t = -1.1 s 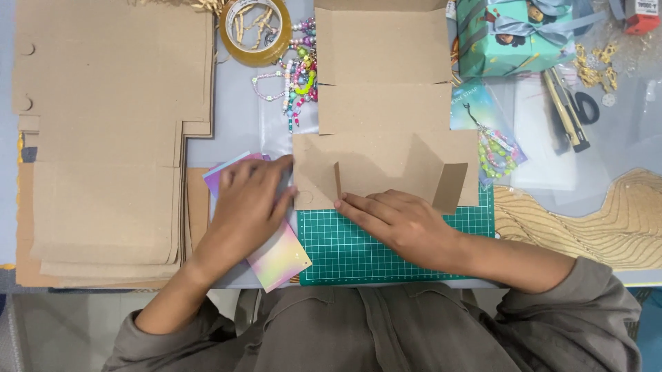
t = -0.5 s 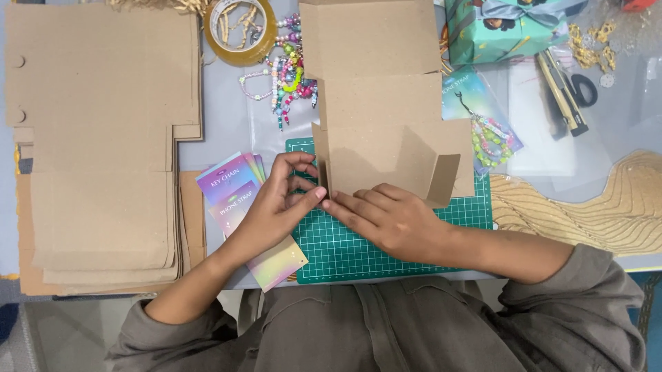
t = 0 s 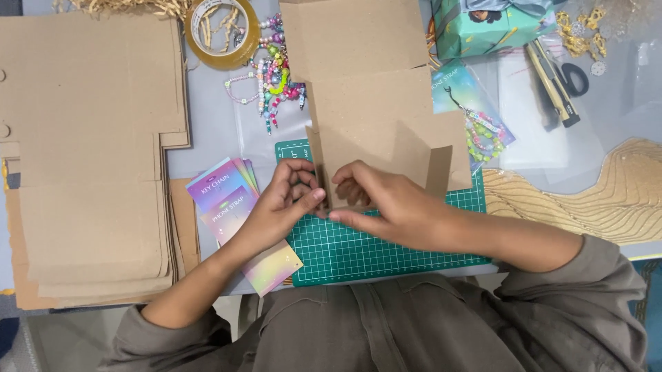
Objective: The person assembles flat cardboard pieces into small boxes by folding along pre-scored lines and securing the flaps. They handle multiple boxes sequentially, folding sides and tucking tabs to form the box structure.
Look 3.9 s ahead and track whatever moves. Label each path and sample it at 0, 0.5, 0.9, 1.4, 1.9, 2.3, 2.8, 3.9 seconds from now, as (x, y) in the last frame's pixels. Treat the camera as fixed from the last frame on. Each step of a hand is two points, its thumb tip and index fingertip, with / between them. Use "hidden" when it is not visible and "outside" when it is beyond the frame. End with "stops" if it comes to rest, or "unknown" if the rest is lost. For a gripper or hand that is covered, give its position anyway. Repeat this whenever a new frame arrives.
left hand: (320, 193)/(314, 168) (321, 194)/(309, 165) (315, 192)/(311, 173) (326, 209)/(312, 172) (329, 210)/(310, 178) (325, 209)/(309, 183) (313, 197)/(311, 179) (323, 205)/(310, 184)
right hand: (337, 220)/(333, 184) (334, 212)/(334, 204) stops

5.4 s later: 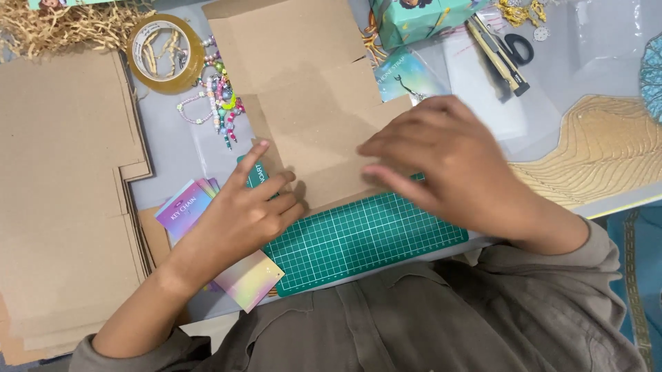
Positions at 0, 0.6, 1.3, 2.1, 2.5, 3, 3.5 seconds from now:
brown cardboard box blank: (310, 105) (309, 93) (294, 102) (296, 102) (290, 101) (291, 98) (283, 101)
left hand: (283, 198)/(291, 206) (349, 221)/(341, 198) (345, 190)/(341, 159) (346, 187)/(341, 193) (345, 185)/(342, 191) (353, 184)/(352, 192) (347, 182)/(350, 184)
right hand: (365, 176)/(360, 154) (401, 145)/(423, 151) (386, 178)/(388, 162) (367, 186)/(369, 155) (365, 192)/(366, 157) (357, 189)/(366, 153) (366, 186)/(360, 162)

